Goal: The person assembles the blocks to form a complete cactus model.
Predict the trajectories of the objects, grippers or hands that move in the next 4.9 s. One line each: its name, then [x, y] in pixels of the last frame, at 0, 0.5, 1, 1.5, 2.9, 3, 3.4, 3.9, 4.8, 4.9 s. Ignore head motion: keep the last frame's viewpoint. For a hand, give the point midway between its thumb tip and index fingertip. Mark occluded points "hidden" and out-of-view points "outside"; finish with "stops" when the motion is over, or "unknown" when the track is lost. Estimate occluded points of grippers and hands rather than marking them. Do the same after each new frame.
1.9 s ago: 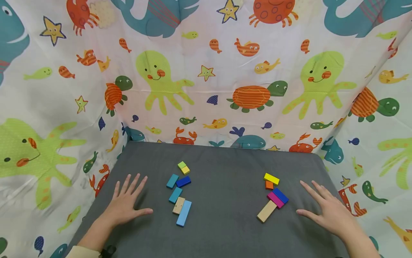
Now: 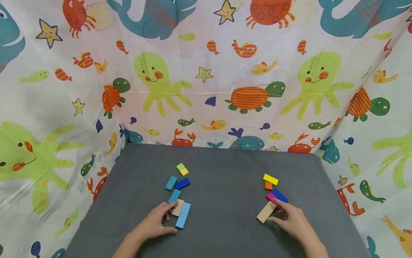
long light blue block: [183, 216] [183, 216] [183, 216] [193, 219] [221, 230] stops
long natural wood block: [266, 211] [266, 212] [266, 212] [266, 212] [265, 212] [266, 212] [265, 211] [264, 212] [251, 205] [249, 204]
left hand: [181, 214] [188, 214] [190, 215] [201, 217] [228, 230] [227, 231] [223, 238] stops
right hand: [270, 208] [267, 209] [267, 210] [266, 209] [264, 210] [264, 210] [264, 210] [263, 212] [250, 204] [248, 203]

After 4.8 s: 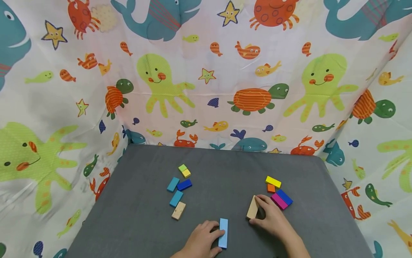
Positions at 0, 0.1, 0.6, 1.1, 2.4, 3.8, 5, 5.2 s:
long natural wood block: [253, 208] [251, 207] [243, 202] [235, 201] [226, 203] stops
left hand: [225, 240] [225, 241] [226, 240] [226, 241] [226, 241] [227, 241] [228, 230] [228, 223]
right hand: [252, 207] [250, 205] [242, 201] [234, 202] [229, 207] stops

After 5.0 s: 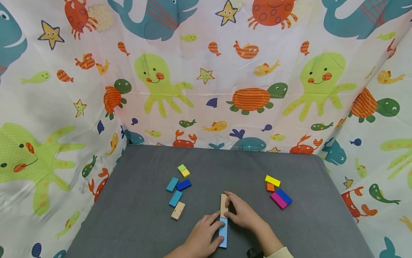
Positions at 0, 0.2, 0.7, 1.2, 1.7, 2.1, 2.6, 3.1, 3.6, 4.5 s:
left hand: [227, 230] [227, 222] [227, 216] stops
right hand: [227, 209] [227, 208] [225, 203] [225, 205] [226, 206] [226, 205] [226, 205] [228, 201] [251, 184] [270, 186]

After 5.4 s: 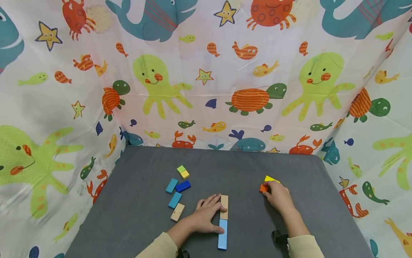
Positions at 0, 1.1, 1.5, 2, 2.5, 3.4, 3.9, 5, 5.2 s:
small orange block: [263, 188] [235, 185] [229, 187] [227, 190] stops
right hand: [264, 188] [235, 184] [230, 186] [227, 189] [225, 189] [225, 190] [227, 187] [261, 186] [270, 190]

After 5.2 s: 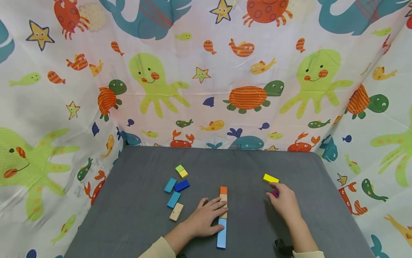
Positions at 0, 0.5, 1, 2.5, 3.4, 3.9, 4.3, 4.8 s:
magenta block: [275, 194] [276, 200] [274, 201] [235, 202] stops
right hand: [269, 188] [276, 199] [274, 202] [235, 201] [234, 201] [234, 201] [233, 201] [247, 190]

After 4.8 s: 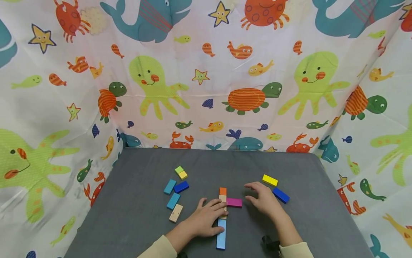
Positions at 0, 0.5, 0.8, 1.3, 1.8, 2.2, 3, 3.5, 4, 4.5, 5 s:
dark blue block: [281, 196] [281, 196] [281, 196] [280, 195] [279, 196] [277, 197] [268, 196] [257, 190] [246, 189] [240, 189] [238, 191]
right hand: [246, 191] [269, 189] [283, 190] [282, 193] [280, 196] [276, 197] [268, 195] [257, 189] [246, 187] [241, 188] [239, 189]

